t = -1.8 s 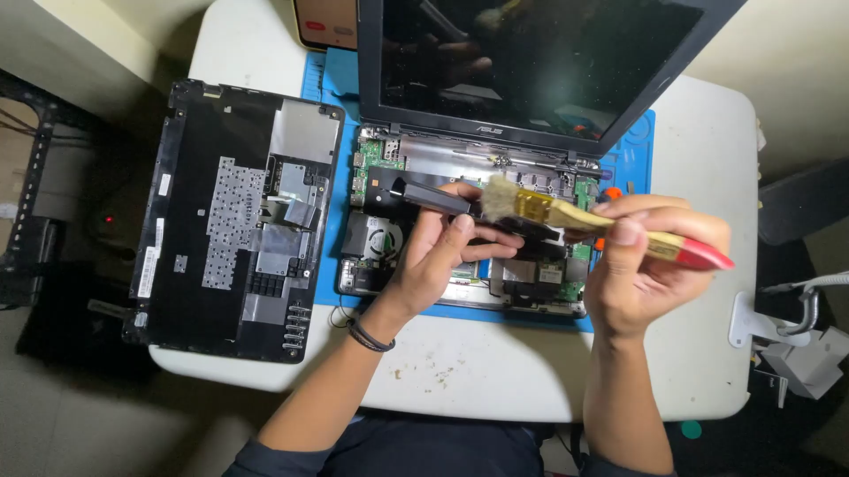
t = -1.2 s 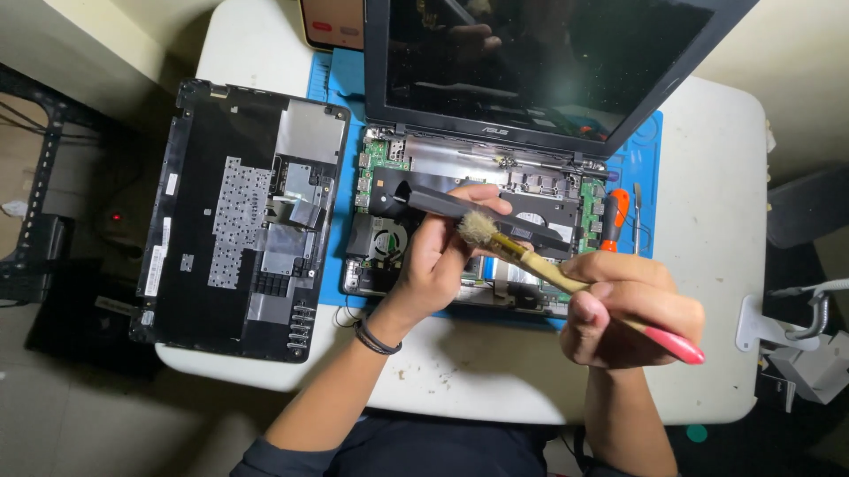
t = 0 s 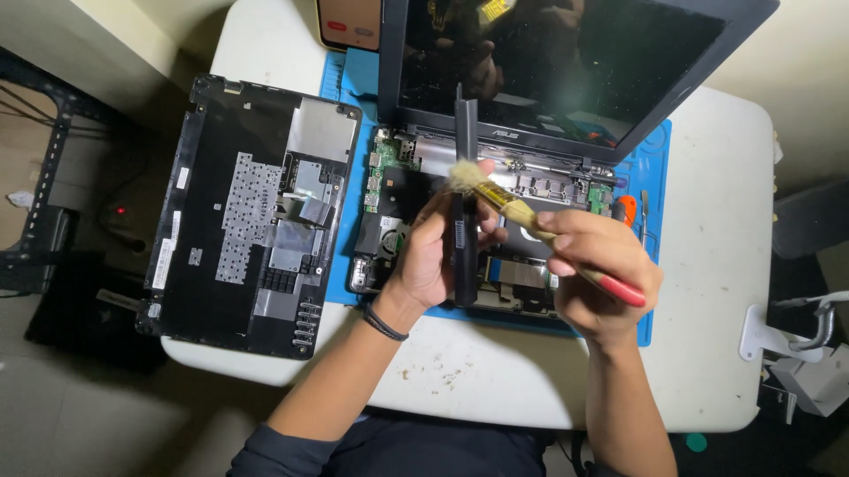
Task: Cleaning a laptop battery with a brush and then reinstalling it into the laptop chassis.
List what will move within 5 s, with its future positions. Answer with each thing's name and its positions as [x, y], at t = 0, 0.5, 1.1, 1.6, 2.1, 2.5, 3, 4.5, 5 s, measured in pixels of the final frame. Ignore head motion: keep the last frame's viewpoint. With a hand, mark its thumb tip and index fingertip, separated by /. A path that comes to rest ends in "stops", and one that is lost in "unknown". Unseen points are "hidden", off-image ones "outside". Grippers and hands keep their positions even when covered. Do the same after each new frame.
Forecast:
black laptop battery: [466, 201] [473, 179] [481, 206] [469, 216] [464, 217] [461, 223] [448, 215] [463, 221] [478, 221]
wooden brush with red tip: [541, 228] [567, 243] [586, 250] [569, 242] [545, 241] [538, 239] [562, 267] [597, 251] [626, 237]
left hand: [455, 190]/[480, 165] [460, 204]/[478, 180] [471, 205]/[501, 177] [457, 194]/[506, 172] [435, 177]/[505, 183] [437, 184]/[493, 158] [413, 184]/[457, 156] [440, 213]/[433, 192] [451, 207]/[445, 199]
right hand: [539, 257]/[556, 248] [599, 262]/[600, 252] [611, 262]/[611, 257] [598, 252]/[610, 247] [556, 260]/[565, 251] [552, 250]/[556, 240] [573, 259]/[572, 259] [602, 230]/[611, 239] [647, 224]/[649, 226]

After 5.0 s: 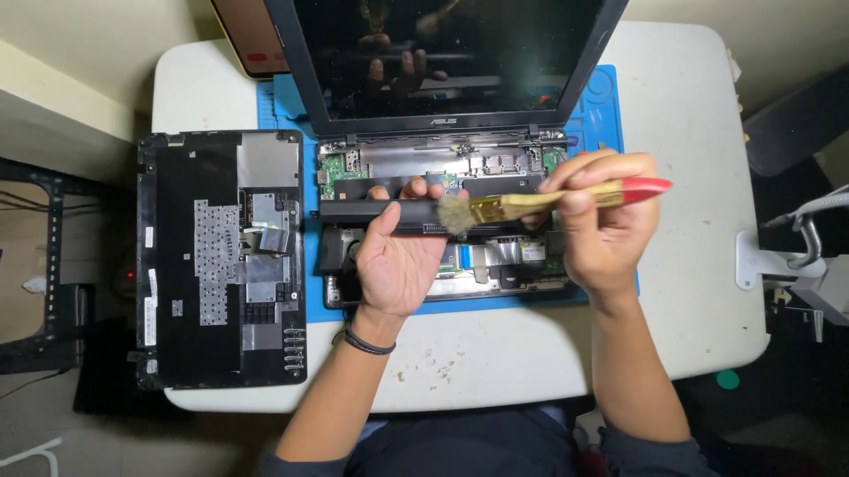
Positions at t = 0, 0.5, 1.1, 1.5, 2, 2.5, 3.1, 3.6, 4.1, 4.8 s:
black laptop battery: [424, 215] [426, 214] [420, 215] [431, 216] [416, 211] [411, 204] [410, 206] [408, 207] [412, 217] [412, 220]
wooden brush with red tip: [554, 200] [588, 190] [527, 226] [540, 213] [597, 196] [610, 201] [620, 195] [620, 193] [579, 189] [522, 214]
left hand: [395, 207]/[386, 201] [388, 205]/[383, 200] [388, 217]/[382, 203] [399, 217]/[389, 206] [385, 202]/[369, 196] [367, 200]/[360, 196] [368, 200]/[358, 193] [388, 220]/[355, 194] [407, 233]/[368, 203] [414, 240]/[377, 212]
right hand: [568, 183]/[576, 184] [599, 163]/[611, 172] [522, 213]/[540, 217] [552, 206]/[569, 208] [605, 174]/[622, 181] [623, 180]/[644, 185] [644, 176]/[659, 186] [642, 176]/[662, 181] [603, 176]/[616, 181] [532, 197]/[550, 201]

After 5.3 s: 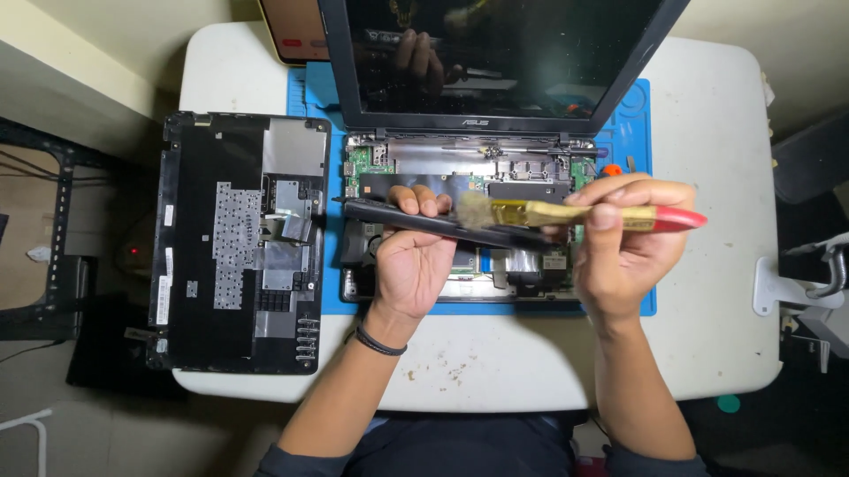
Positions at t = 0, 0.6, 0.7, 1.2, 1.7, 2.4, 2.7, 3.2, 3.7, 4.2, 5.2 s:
black laptop battery: [444, 227] [441, 224] [450, 207] [463, 217] [460, 223] [448, 221] [449, 222] [451, 228] [452, 222] [454, 217] [436, 225]
wooden brush with red tip: [576, 215] [567, 221] [536, 230] [491, 248] [484, 251] [454, 220] [477, 214] [500, 210] [566, 202] [638, 195] [525, 202]
left hand: [442, 235]/[410, 211] [445, 231]/[411, 213] [446, 220]/[418, 211] [460, 221]/[431, 211] [478, 239]/[432, 212] [476, 233]/[446, 204] [468, 237]/[444, 193] [416, 222]/[429, 172] [403, 224]/[399, 173] [396, 219]/[392, 173] [396, 226]/[390, 208]
right hand: [604, 201]/[622, 202] [587, 210]/[604, 216] [550, 217]/[569, 223] [497, 252]/[514, 250] [493, 261]/[512, 253] [455, 215]/[475, 210] [485, 205]/[503, 205] [515, 198]/[530, 199] [572, 182]/[588, 185] [646, 165]/[662, 178] [553, 187]/[557, 184]

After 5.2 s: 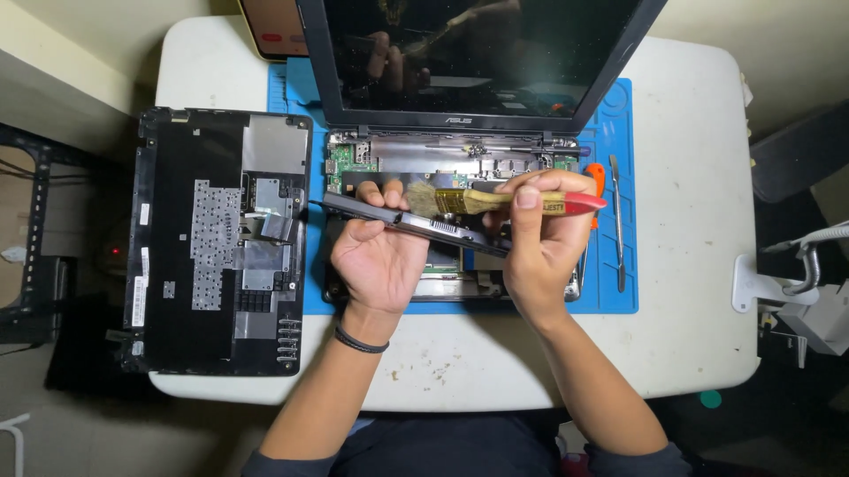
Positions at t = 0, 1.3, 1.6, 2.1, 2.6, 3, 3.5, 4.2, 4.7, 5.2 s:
black laptop battery: [418, 224] [427, 213] [436, 218] [434, 215] [425, 216] [424, 219] [428, 220] [414, 217] stops
wooden brush with red tip: [504, 201] [501, 251] [498, 259] [509, 247] [532, 238] [529, 230] [492, 238] [509, 246] [531, 241] [506, 249]
left hand: [377, 226]/[371, 207] [386, 191]/[397, 210] [393, 194]/[404, 210] [386, 192]/[402, 203] [388, 194]/[400, 205] [350, 204]/[409, 202] [346, 204]/[412, 202] [340, 199]/[395, 204] [332, 199]/[387, 204] [330, 201]/[388, 198]
right hand: [532, 186]/[536, 183] [497, 252]/[505, 247] [503, 255]/[508, 251] [515, 245]/[527, 244] [544, 235]/[549, 232] [554, 238]/[559, 227] [476, 252]/[493, 239] [522, 248]/[530, 238] [540, 247]/[547, 237] [503, 268]/[511, 253]

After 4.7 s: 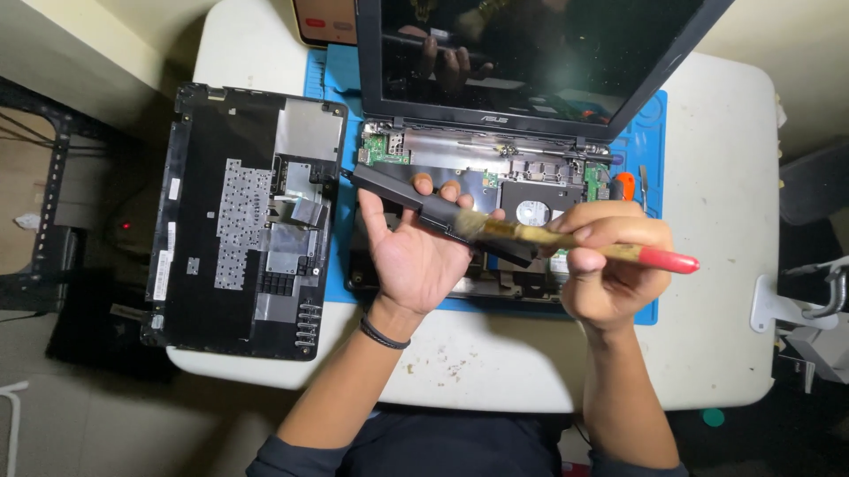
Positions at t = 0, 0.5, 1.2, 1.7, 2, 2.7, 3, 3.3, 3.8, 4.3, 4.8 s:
black laptop battery: [446, 213] [443, 213] [440, 212] [438, 214] [438, 215] [437, 222] [439, 221] [424, 222] stops
wooden brush with red tip: [573, 242] [544, 249] [572, 239] [615, 235] [599, 250] [583, 239] [543, 251] [634, 238] [647, 234] [605, 254] [640, 251]
left hand: [367, 187]/[424, 196] [363, 190]/[422, 190] [353, 189]/[418, 190] [345, 188]/[410, 194] [340, 192]/[408, 196] [353, 188]/[405, 210] [360, 190]/[411, 214] [349, 182]/[394, 212] [351, 188]/[397, 212] [357, 187]/[401, 215] [348, 178]/[388, 211]
right hand: [584, 249]/[589, 240] [541, 267]/[547, 254] [593, 249]/[582, 234] [625, 229]/[628, 227] [588, 246]/[600, 247] [577, 226]/[584, 236] [530, 245]/[539, 249] [635, 215]/[640, 220] [665, 216]/[660, 220] [595, 231]/[606, 246] [649, 231]/[645, 240]

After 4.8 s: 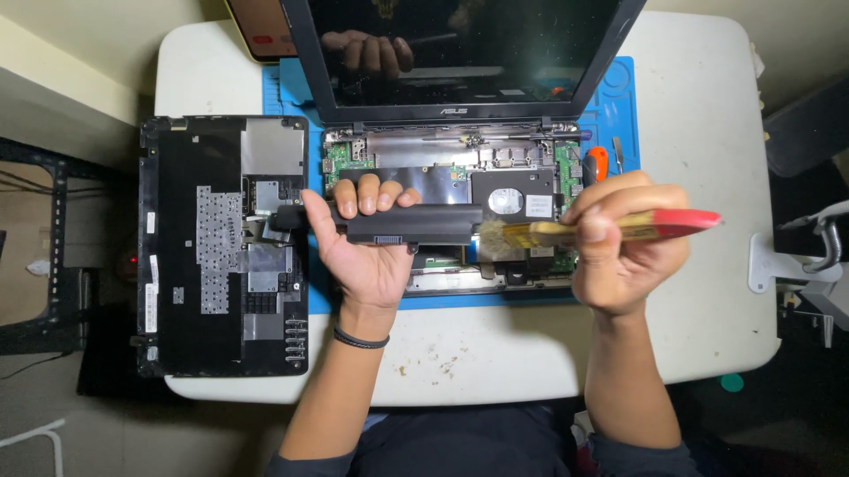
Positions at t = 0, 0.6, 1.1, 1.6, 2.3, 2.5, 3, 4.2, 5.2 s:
wooden brush with red tip: [594, 232] [574, 228] [559, 229] [543, 224] [579, 217] [616, 220] [572, 227] [577, 231] [592, 227]
right hand: [599, 211]/[600, 220] [564, 208]/[567, 219] [542, 211]/[549, 223] [528, 208]/[536, 227] [573, 191]/[575, 203] [625, 198]/[627, 205] [558, 207]/[565, 217] [572, 211]/[575, 221] [587, 201]/[591, 212]

